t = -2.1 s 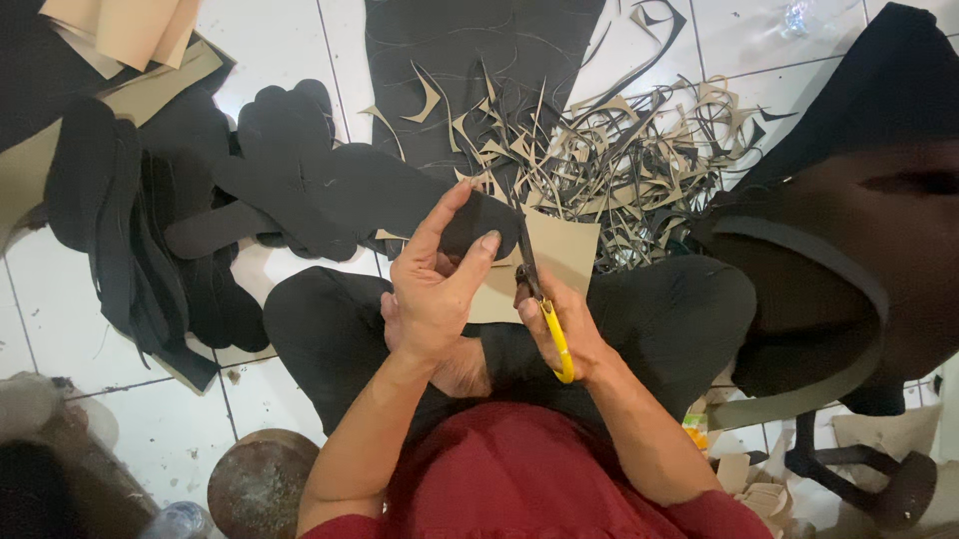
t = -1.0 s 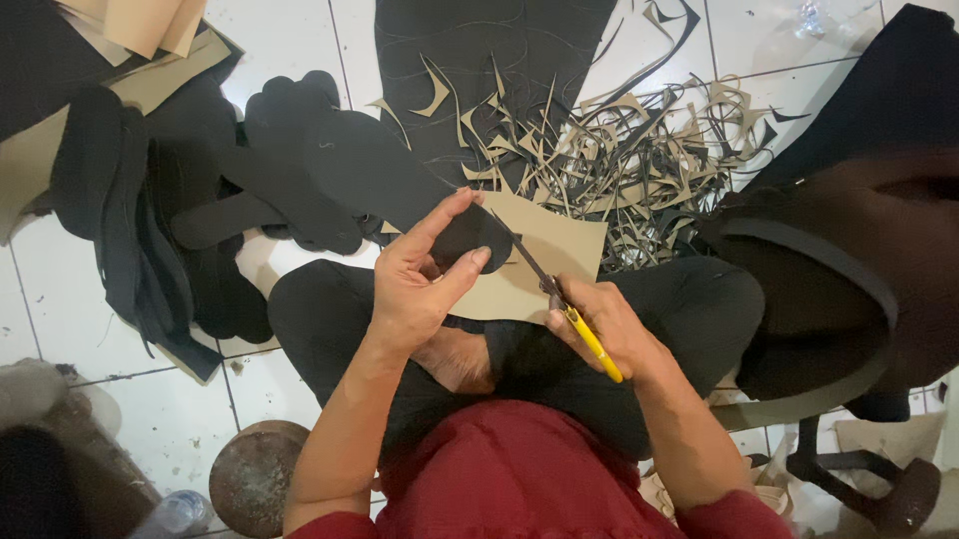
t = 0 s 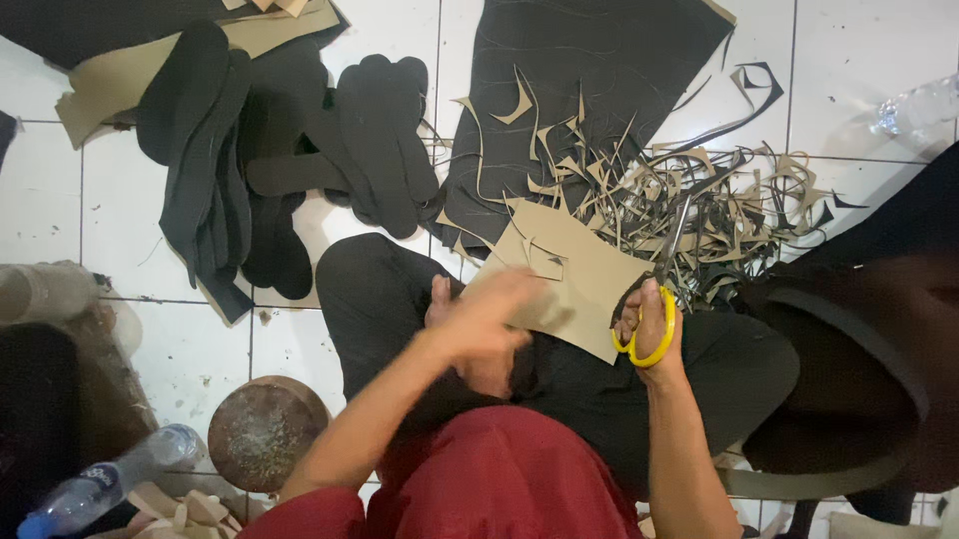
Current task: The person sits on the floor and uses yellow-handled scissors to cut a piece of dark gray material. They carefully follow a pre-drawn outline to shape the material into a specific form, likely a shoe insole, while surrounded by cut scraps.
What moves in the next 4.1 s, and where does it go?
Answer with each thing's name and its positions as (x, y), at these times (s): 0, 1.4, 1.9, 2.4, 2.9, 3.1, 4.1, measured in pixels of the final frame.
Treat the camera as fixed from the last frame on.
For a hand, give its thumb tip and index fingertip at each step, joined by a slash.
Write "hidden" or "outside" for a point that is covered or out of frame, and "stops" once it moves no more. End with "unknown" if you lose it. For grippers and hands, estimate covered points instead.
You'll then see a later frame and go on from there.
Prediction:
yellow-handled scissors: (659, 280) (694, 290) (623, 322) (580, 335) (581, 340) stops
dark gray sheet with tan backing: (562, 279) (566, 245) (497, 129) (540, 148) (545, 149) (543, 151) (565, 182)
left hand: (529, 332)/(547, 285) (503, 219)/(460, 161) (500, 224)/(479, 155) (544, 247)/(513, 175) (548, 251)/(516, 178) (544, 251)/(516, 182) (536, 260)/(521, 190)
right hand: (650, 281)/(626, 301) (604, 295)/(648, 263) (605, 338)/(597, 329) (569, 356)/(566, 349) (574, 350)/(569, 357) (574, 348)/(576, 361) (575, 350)/(579, 360)

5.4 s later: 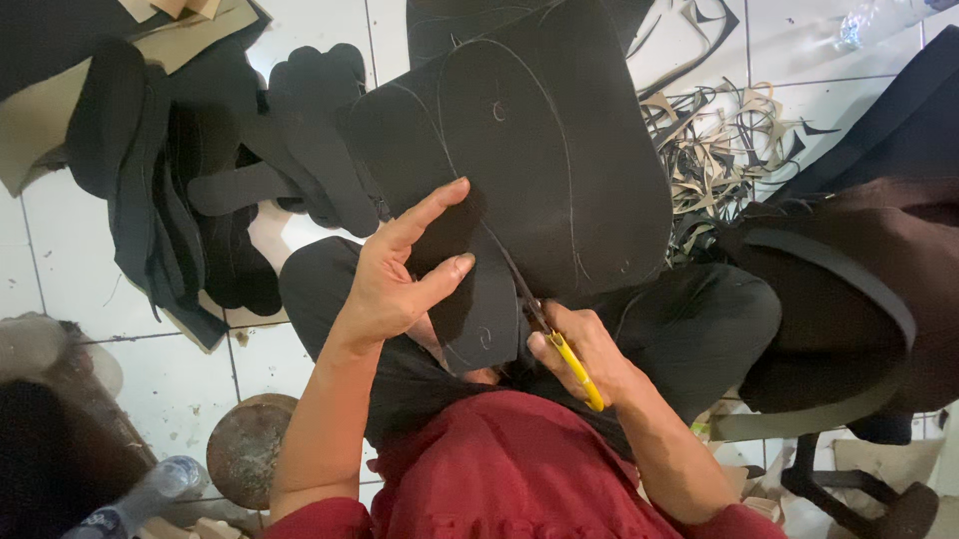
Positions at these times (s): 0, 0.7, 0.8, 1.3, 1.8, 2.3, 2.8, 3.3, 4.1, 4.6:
yellow-handled scissors: (545, 325) (536, 326) (536, 325) (537, 326) (546, 334) (547, 340) (548, 322) (543, 299) (541, 302) (548, 296)
dark gray sheet with tan backing: (517, 165) (499, 179) (509, 182) (503, 182) (521, 185) (516, 181) (548, 190) (560, 176) (625, 172) (625, 172)
left hand: (471, 263)/(459, 188) (466, 256)/(445, 177) (471, 261)/(451, 182) (475, 265)/(453, 184) (475, 259)/(450, 183) (480, 263)/(456, 188) (499, 279)/(487, 212) (502, 283)/(510, 244) (500, 272)/(493, 227) (503, 286)/(504, 237)
right hand: (537, 335)/(546, 342) (530, 349)/(533, 345) (536, 350)/(538, 346) (528, 341)/(533, 344) (519, 363)/(529, 337) (521, 352)/(527, 339) (515, 340)/(521, 325) (519, 308)/(518, 298) (515, 308)/(500, 276) (533, 306)/(529, 283)

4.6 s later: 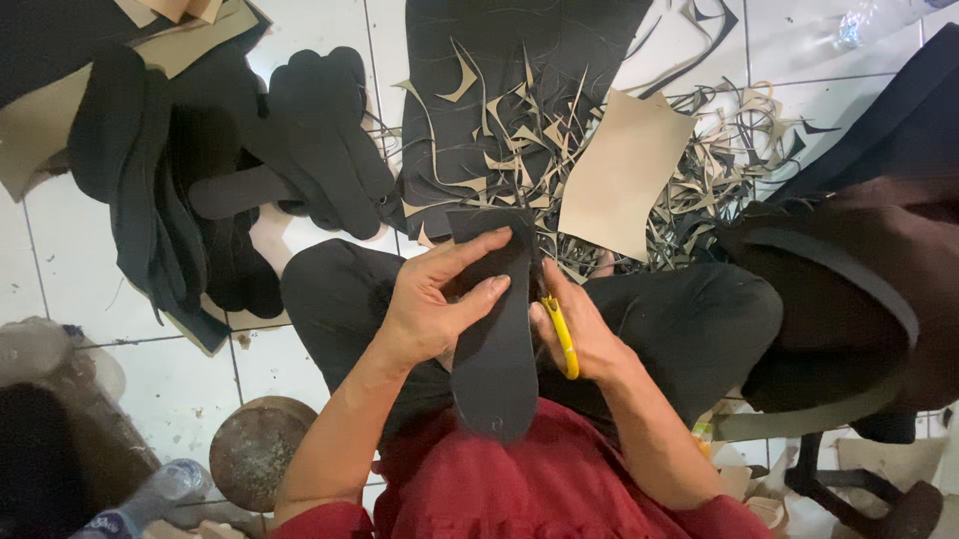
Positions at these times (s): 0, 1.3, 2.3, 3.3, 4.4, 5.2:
yellow-handled scissors: (547, 296) (573, 305) (571, 315) (559, 279) (543, 296) (554, 297)
dark gray insole with chalk mark: (494, 326) (427, 344) (410, 372) (397, 140) (418, 177) (432, 169)
left hand: (502, 287)/(502, 239) (459, 307)/(487, 263) (457, 328)/(499, 303) (414, 231)/(373, 211) (534, 266)/(511, 213) (520, 261)/(498, 201)
right hand: (532, 307)/(529, 284) (562, 320)/(577, 322) (563, 328)/(585, 335) (543, 287)/(532, 298) (533, 306)/(507, 271) (544, 301)/(534, 312)

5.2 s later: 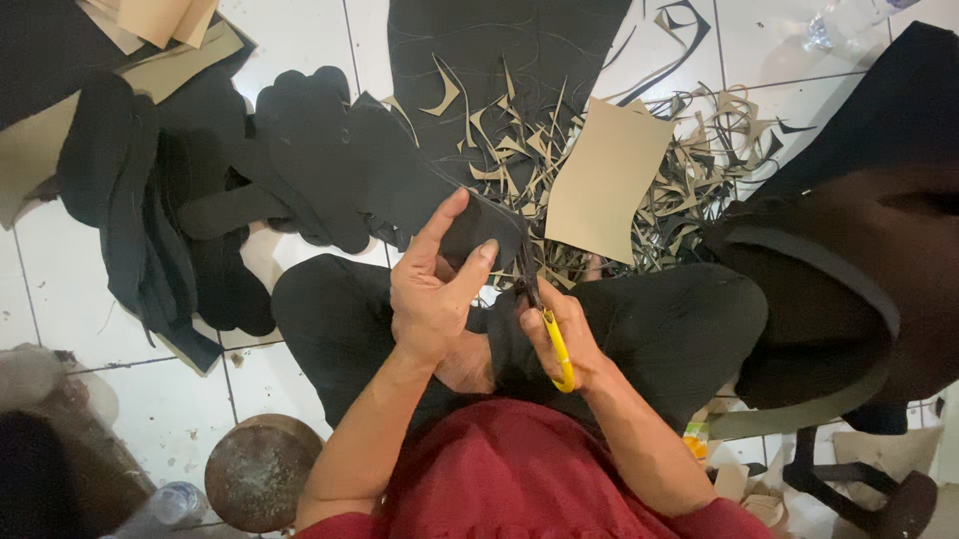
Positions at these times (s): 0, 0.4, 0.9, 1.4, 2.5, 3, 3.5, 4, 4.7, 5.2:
yellow-handled scissors: (539, 302) (547, 310) (549, 315) (534, 317) (554, 328) (557, 348) (564, 361) (571, 375) (575, 388) (556, 301)
dark gray insole with chalk mark: (412, 183) (415, 168) (414, 167) (426, 177) (457, 211) (462, 224) (464, 232) (474, 239) (493, 259) (506, 277)
left hand: (503, 268)/(479, 211) (483, 260)/(458, 200) (469, 266)/(455, 198) (466, 253)/(438, 181) (478, 260)/(457, 191) (482, 261)/(449, 191) (459, 236)/(429, 177) (473, 245)/(445, 184) (487, 257)/(459, 193) (504, 280)/(492, 215)
right hand: (529, 307)/(521, 318) (537, 316)/(542, 323) (538, 319)/(551, 330) (526, 334)/(529, 332) (534, 333)/(512, 320) (530, 331)/(532, 341) (538, 350)/(531, 342) (534, 359)/(526, 335) (525, 350)/(526, 324) (525, 339)/(520, 287)

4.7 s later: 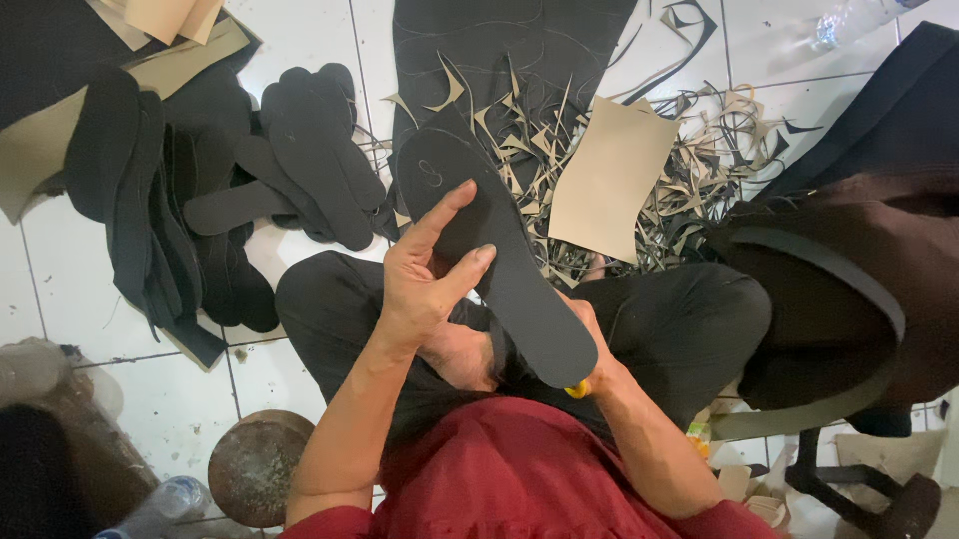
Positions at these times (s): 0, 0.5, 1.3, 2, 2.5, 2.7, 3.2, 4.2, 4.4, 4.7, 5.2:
yellow-handled scissors: (577, 388) (559, 300) (556, 301) (558, 298) (562, 290) (567, 292) (574, 299) (587, 275) (622, 256) (581, 273) (554, 301)
dark gray insole with chalk mark: (496, 258) (509, 276) (492, 268) (490, 303) (487, 317) (480, 322) (450, 326) (523, 287) (515, 230) (459, 222) (440, 203)
left hand: (490, 256)/(462, 191) (507, 279)/(496, 213) (489, 282)/(487, 223) (483, 268)/(471, 213) (498, 285)/(499, 228) (490, 286)/(493, 230) (469, 291)/(488, 237) (506, 273)/(517, 245) (523, 301)/(517, 233) (528, 263)/(523, 224) (524, 238)/(486, 191)
right hand: (528, 349)/(529, 323) (527, 338)/(523, 286) (547, 305)/(552, 316) (546, 301)/(543, 306) (544, 300)/(546, 289) (553, 298)/(553, 298) (557, 305)/(573, 310) (549, 294)/(560, 274) (578, 264)/(573, 262) (540, 281)/(542, 286) (527, 308)/(506, 265)

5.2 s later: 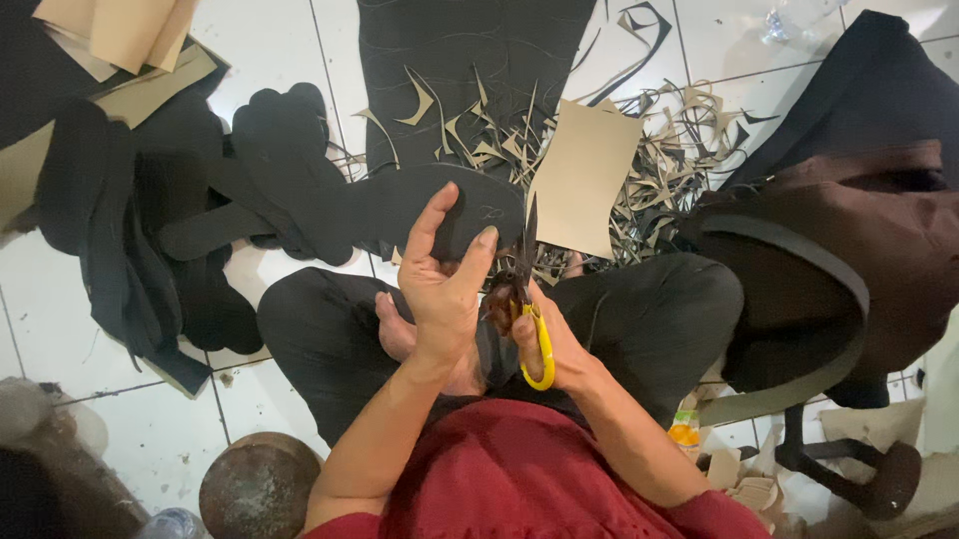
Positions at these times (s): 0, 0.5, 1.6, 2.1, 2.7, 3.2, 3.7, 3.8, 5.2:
yellow-handled scissors: (526, 298) (534, 297) (538, 302) (537, 299) (540, 305) (537, 299) (538, 300) (538, 300) (532, 209)
dark gray insole with chalk mark: (408, 211) (412, 214) (376, 190) (371, 188) (377, 180) (384, 185) (383, 186) (383, 186) (275, 187)
left hand: (492, 239)/(452, 197) (495, 254)/(460, 214) (458, 239)/(429, 190) (468, 253)/(433, 195) (459, 262)/(430, 201) (469, 276)/(447, 212) (467, 281)/(450, 218) (468, 283)/(451, 221) (329, 263)/(323, 253)
right hand: (499, 306)/(478, 267) (525, 306)/(497, 278) (528, 306)/(530, 316) (525, 304)/(519, 300) (530, 306)/(541, 318) (525, 305)/(528, 309) (528, 303)/(533, 311) (529, 304)/(538, 315) (541, 238)/(557, 222)

